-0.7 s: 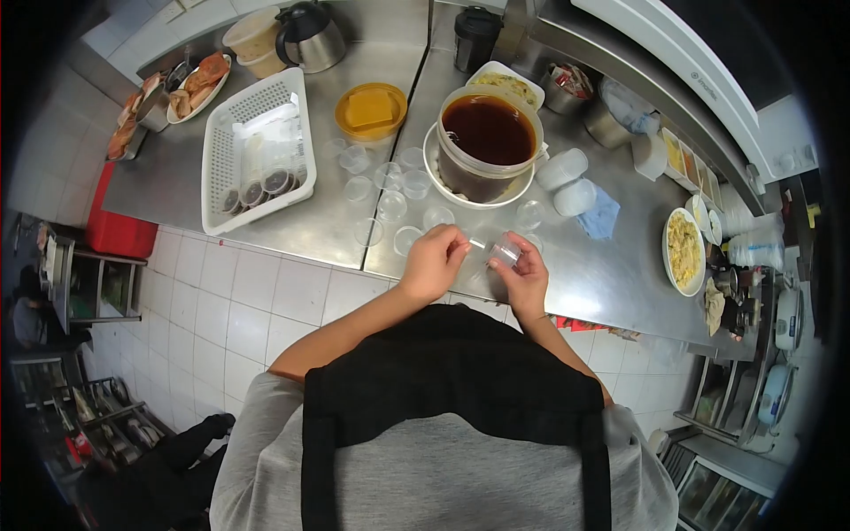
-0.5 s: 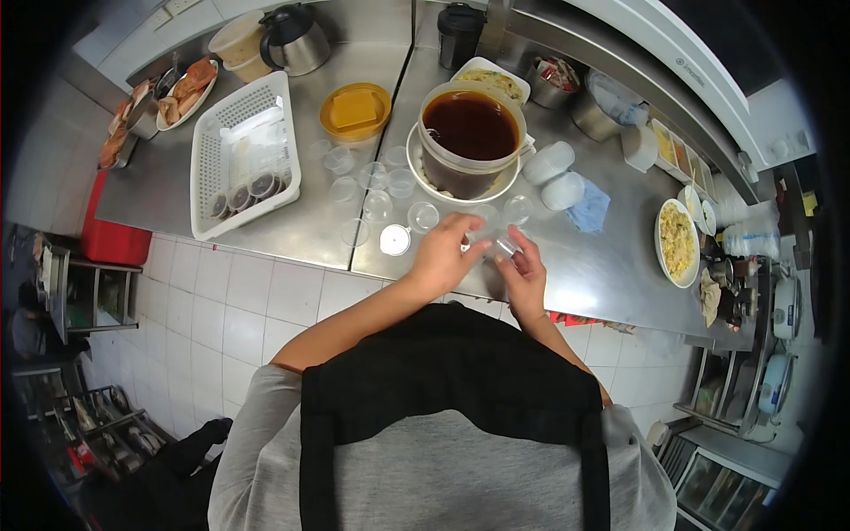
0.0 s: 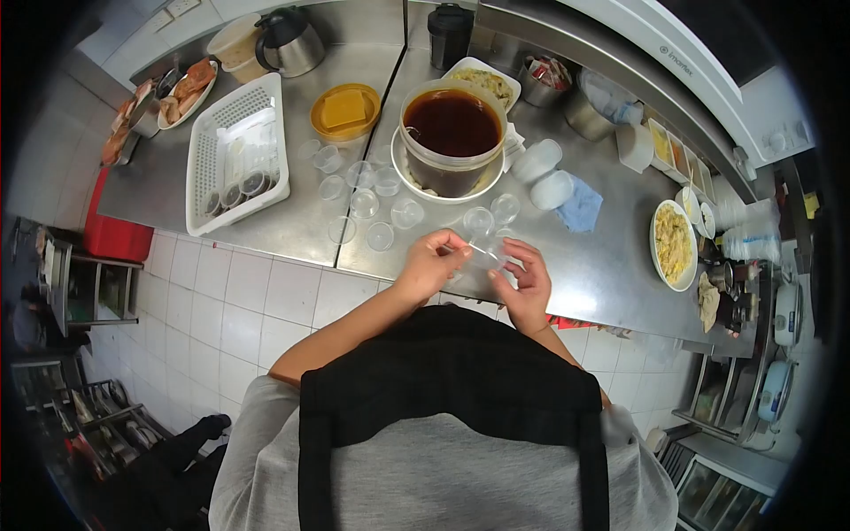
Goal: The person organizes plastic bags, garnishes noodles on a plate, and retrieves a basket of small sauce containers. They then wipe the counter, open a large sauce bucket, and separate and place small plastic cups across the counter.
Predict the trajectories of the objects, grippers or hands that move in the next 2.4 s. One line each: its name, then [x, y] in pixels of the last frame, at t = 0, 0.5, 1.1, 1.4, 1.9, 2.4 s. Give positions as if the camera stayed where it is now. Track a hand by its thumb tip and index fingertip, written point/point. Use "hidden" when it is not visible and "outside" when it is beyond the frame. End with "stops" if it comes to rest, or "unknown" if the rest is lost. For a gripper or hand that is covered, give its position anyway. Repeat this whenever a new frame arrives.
clear plastic sauce cup: [505, 263] [572, 233] [566, 234] stops
clear plastic sauce cup: [483, 254] [427, 264] [402, 271] [355, 238] [331, 217] [323, 205]
metal sauce ladle: [414, 133] [414, 133] [413, 120] [477, 112] [505, 121] [497, 114]
left hand: [471, 253]/[467, 254] [414, 293]/[423, 282] [405, 293]/[391, 279] [356, 267]/[339, 253] [337, 239]/[321, 226] [325, 228]/[310, 217]
right hand: [494, 274]/[510, 246] [561, 226]/[569, 214] [417, 122]/[418, 120] [487, 106]/[486, 96] [544, 103]/[545, 102] [498, 90]/[519, 110]

